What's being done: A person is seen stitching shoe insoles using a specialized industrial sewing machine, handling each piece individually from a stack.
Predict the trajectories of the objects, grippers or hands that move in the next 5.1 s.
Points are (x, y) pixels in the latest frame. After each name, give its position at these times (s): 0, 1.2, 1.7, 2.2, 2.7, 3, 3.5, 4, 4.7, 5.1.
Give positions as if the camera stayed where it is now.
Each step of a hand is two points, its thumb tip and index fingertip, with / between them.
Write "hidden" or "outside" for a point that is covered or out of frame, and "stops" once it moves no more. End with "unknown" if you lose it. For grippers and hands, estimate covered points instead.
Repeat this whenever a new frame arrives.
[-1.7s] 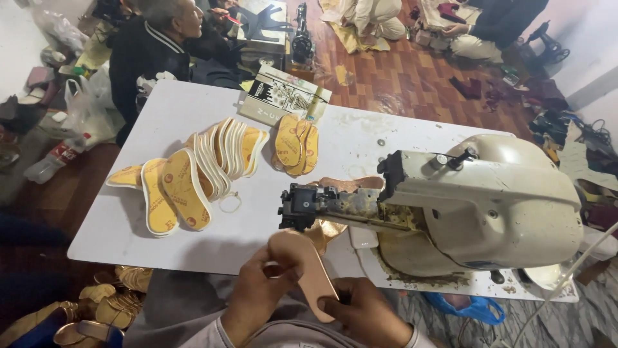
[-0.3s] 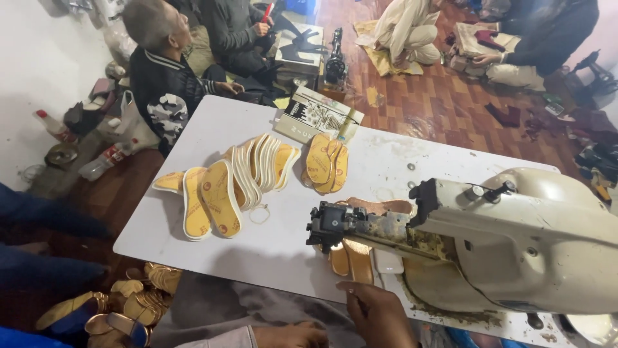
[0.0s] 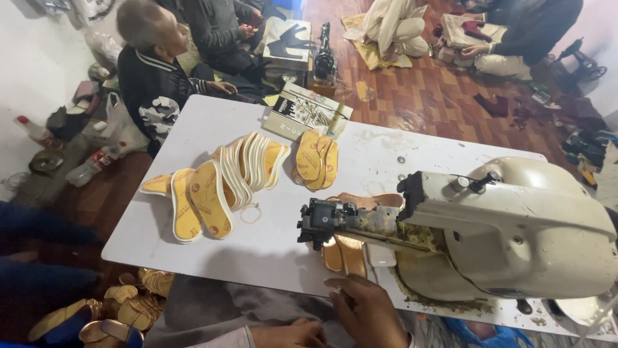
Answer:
left hand: outside (328, 280)/(331, 282) (316, 277)/(317, 282) (318, 294)/(334, 291) (327, 324)/(316, 320) (317, 318)/(334, 309) (308, 274)/(313, 280) (297, 287)/(294, 299) (308, 317)/(330, 293) (318, 313)/(328, 315)
right hand: (334, 294)/(326, 286) (323, 309)/(326, 254) (320, 303)/(333, 306) (318, 306)/(316, 314) (309, 329)/(305, 321) (314, 337)/(300, 321) (316, 325)/(306, 268) (311, 319)/(303, 271) (324, 299)/(312, 275) (319, 312)/(307, 268)

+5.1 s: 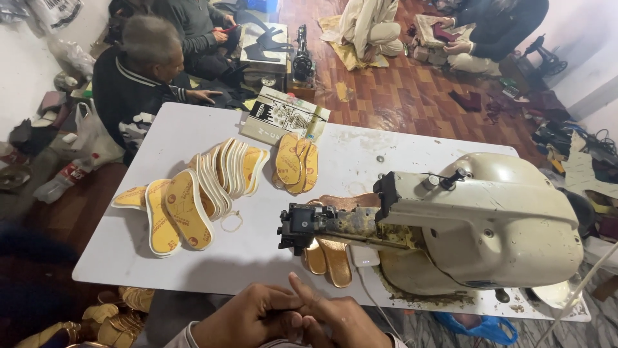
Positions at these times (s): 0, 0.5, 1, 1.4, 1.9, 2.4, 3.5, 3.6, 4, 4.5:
yellow insole with white rim: (188, 210) (188, 210) (183, 202) (184, 214) (210, 229) (284, 259) (300, 216) (307, 221) (307, 216) (301, 196)
left hand: (303, 320)/(314, 321) (234, 252)/(242, 238) (199, 216)/(155, 194) (191, 229)/(160, 209) (236, 250)/(199, 223) (281, 246)/(291, 230) (299, 218)/(293, 212) (302, 218)/(296, 215) (308, 215)/(279, 212) (302, 192)/(295, 187)
right hand: (305, 318)/(291, 274) (307, 311)/(299, 298) (307, 296)/(294, 287) (289, 323)/(276, 314) (297, 298)/(287, 281) (321, 260)/(298, 261) (407, 233)/(432, 192) (415, 222)/(457, 167) (396, 218)/(430, 153) (391, 211)/(412, 166)

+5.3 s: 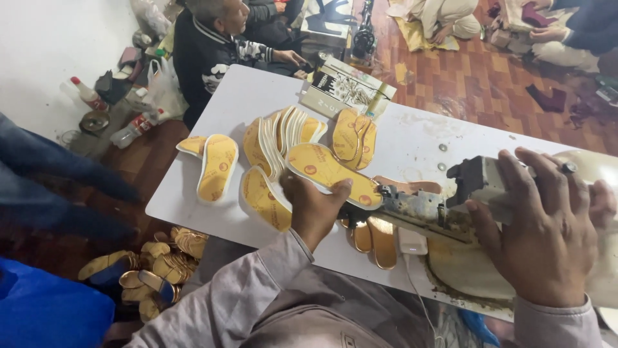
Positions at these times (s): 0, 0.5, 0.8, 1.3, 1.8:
yellow insole with white rim: (334, 176) (339, 184) (348, 203) (365, 199) (347, 169)
left hand: (348, 184)/(297, 164) (373, 185)/(367, 185) (373, 193)/(355, 184) (368, 200)/(361, 174) (349, 165)/(336, 166)

